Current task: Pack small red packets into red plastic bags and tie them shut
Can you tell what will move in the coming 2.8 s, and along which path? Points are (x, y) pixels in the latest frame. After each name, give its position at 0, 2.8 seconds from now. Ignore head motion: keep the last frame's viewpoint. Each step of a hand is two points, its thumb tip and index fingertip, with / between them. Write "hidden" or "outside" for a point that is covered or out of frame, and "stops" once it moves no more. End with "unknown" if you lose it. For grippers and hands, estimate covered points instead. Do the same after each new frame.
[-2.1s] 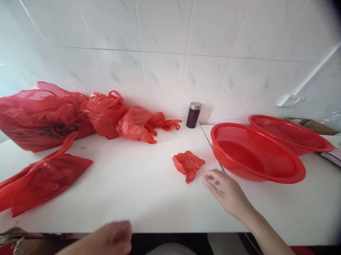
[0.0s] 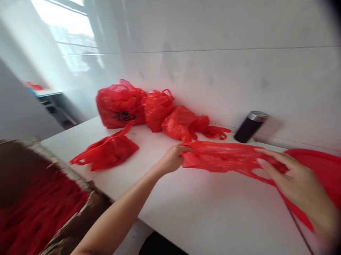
red plastic bag: (226, 158) (213, 211)
left hand: (180, 159)/(197, 155) (200, 190)/(197, 174)

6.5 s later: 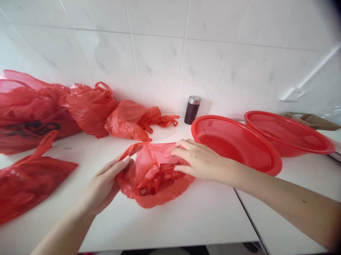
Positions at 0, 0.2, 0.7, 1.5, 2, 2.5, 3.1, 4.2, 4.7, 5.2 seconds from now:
red plastic bag: (156, 176) (151, 175) (146, 151) (144, 168) (145, 158) (147, 175) (146, 167) (151, 159) (152, 161) (116, 168)
right hand: (177, 169)/(172, 162) (194, 183)/(184, 167) (208, 102)/(199, 99) (136, 107)/(126, 92) (150, 124)/(144, 122) (150, 142)/(150, 149) (156, 157)/(164, 155) (161, 155)/(170, 154) (159, 158)/(168, 154) (161, 155)/(164, 151)

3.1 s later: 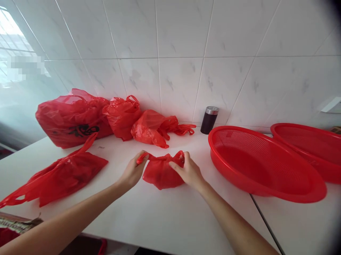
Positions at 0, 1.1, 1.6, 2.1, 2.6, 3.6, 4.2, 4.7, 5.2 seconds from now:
red plastic bag: (163, 171) (167, 164) (168, 167) (136, 169) (105, 168) (44, 166) stops
red plastic bag: (172, 125) (172, 125) (172, 125) (172, 125) (172, 125) (177, 129) (179, 128) (197, 144) (190, 151)
small crumpled red plastic bag: (185, 130) (185, 130) (185, 130) (185, 130) (185, 130) (186, 131) (182, 140) (149, 160) (144, 174)
left hand: (150, 154)/(153, 160) (154, 158)/(151, 157) (155, 159)/(158, 149) (128, 160)/(130, 161) unknown
right hand: (175, 161)/(182, 161) (178, 161)/(187, 161) (177, 164)/(185, 161) (178, 160)/(181, 157) (177, 163)/(179, 162) (184, 137)/(184, 135) (180, 136)/(178, 135) (217, 125)/(219, 125) (211, 123)/(212, 123)

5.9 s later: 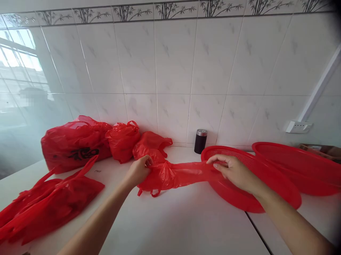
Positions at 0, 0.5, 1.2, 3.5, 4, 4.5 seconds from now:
red plastic bag: (176, 175) (180, 193) (184, 184) (181, 239) (185, 225) (169, 199)
left hand: (148, 172)/(151, 166) (161, 179)/(164, 172) (153, 166)/(155, 169) (173, 217)/(168, 224) (159, 184)/(162, 193) (145, 181)/(148, 184)
right hand: (214, 163)/(208, 163) (197, 185)/(187, 173) (218, 196)/(201, 188) unknown

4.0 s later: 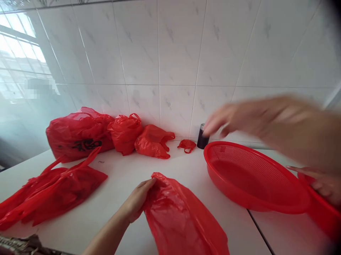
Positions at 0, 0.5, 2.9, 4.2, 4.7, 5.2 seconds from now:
red plastic bag: (184, 220) (168, 193) (222, 245) (204, 216) (201, 216) (198, 216)
red and white patterned packets: hidden hidden (232, 183) (201, 215) stops
left hand: (158, 178)/(161, 187) (144, 175)/(148, 177) (166, 224)/(178, 200) (174, 206)/(181, 186) (169, 191)/(166, 174) (169, 196)/(164, 200)

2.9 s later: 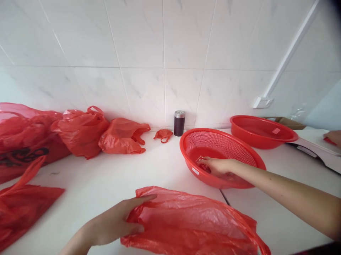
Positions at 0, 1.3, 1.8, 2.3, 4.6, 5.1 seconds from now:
red plastic bag: (194, 225) (177, 206) (174, 206) (171, 207) (134, 180) (129, 199)
red and white patterned packets: (204, 164) (176, 203) (176, 203) (176, 203) hidden hidden
left hand: (137, 227)/(152, 196) (145, 206)/(153, 181) (138, 191)/(136, 172) (140, 196)/(136, 201) (135, 128)/(140, 119) (148, 140)/(146, 157)
right hand: (209, 178)/(200, 167) (200, 156)/(198, 149) unknown

